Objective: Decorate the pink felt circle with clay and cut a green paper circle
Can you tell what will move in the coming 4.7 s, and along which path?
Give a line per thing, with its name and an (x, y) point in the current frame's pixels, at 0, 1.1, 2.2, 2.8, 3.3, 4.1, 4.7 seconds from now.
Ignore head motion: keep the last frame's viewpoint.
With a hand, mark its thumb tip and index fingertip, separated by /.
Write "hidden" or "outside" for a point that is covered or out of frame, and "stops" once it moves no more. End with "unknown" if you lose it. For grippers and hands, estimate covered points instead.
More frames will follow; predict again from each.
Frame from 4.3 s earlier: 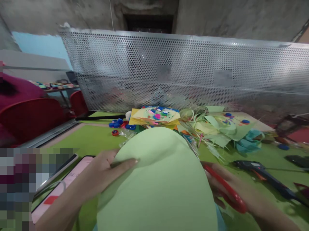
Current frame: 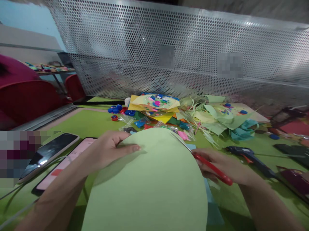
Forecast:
light green paper circle: (149, 185) (148, 195) (151, 170) (149, 173) (149, 173) (151, 180) (151, 183)
red-handled scissors: (201, 160) (198, 165) (205, 153) (203, 155) (201, 154) stops
left hand: (142, 147)/(130, 154) (145, 156)/(131, 164) (140, 135)/(137, 137) (141, 134)/(136, 137) (141, 136)/(137, 139) (142, 140)/(138, 143) (145, 141)/(139, 145)
right hand: (188, 165)/(199, 168) (189, 175)/(193, 178) (194, 156)/(197, 163) (195, 159)/(196, 161) (193, 158)/(197, 162) (193, 159)/(198, 165) (191, 165)/(197, 165)

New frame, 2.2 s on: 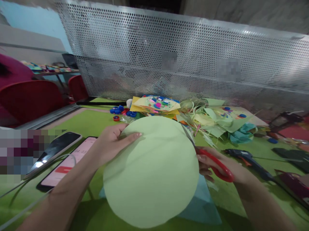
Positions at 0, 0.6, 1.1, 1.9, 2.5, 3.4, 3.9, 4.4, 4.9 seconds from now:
light green paper circle: (152, 168) (150, 171) (150, 171) (152, 178) (152, 181) (152, 187) (152, 190) (154, 187) (153, 191)
red-handled scissors: (204, 153) (202, 155) (200, 154) (200, 155) (199, 156) (197, 159) (196, 161) stops
left hand: (143, 135)/(139, 136) (143, 134)/(138, 137) (143, 136)/(139, 139) (144, 139)/(140, 143) (146, 141)/(140, 145) (149, 147)/(147, 147) (149, 151)/(146, 152) (148, 143)/(139, 152) (148, 148)/(141, 154)
right hand: (194, 156)/(197, 163) (194, 159)/(195, 161) (192, 157)/(196, 162) (192, 159)/(197, 165) (190, 165)/(196, 165) (187, 166)/(191, 168) (186, 166)/(190, 169) (185, 166)/(189, 167) (184, 165)/(193, 171)

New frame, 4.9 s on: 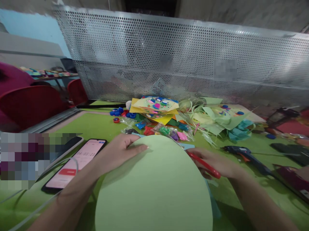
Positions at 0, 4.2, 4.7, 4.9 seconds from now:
red-handled scissors: (195, 158) (188, 130) (203, 114) (227, 97)
right hand: (184, 163)/(192, 168) (185, 130)/(189, 132) (196, 112)/(196, 114) (217, 99)/(219, 98)

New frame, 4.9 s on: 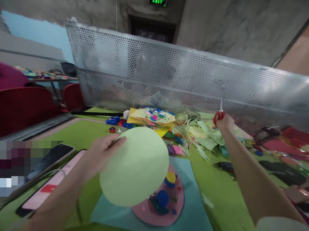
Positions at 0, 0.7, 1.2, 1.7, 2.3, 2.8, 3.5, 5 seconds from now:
light green paper circle: hidden (152, 160) (153, 155) (150, 166) (152, 167) (150, 168) (151, 169) (157, 160)
red-handled scissors: (220, 114) (192, 140) (197, 156) (205, 171) (205, 176) (202, 174) (202, 172) (215, 162)
right hand: (211, 115)/(212, 114) (173, 149)/(185, 147) (180, 160)/(189, 161) (199, 176)/(188, 174) (205, 183)/(191, 172) (205, 179)/(193, 180) (202, 178)/(196, 185) (189, 167)/(200, 170)

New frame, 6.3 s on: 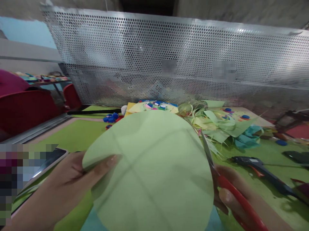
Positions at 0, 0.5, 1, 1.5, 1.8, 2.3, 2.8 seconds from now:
right hand: (217, 185)/(199, 168) (216, 182)/(199, 172) (218, 186)/(200, 174) (219, 188)/(199, 175) (221, 192)/(197, 173) (221, 188)/(200, 175) (217, 186)/(196, 175)

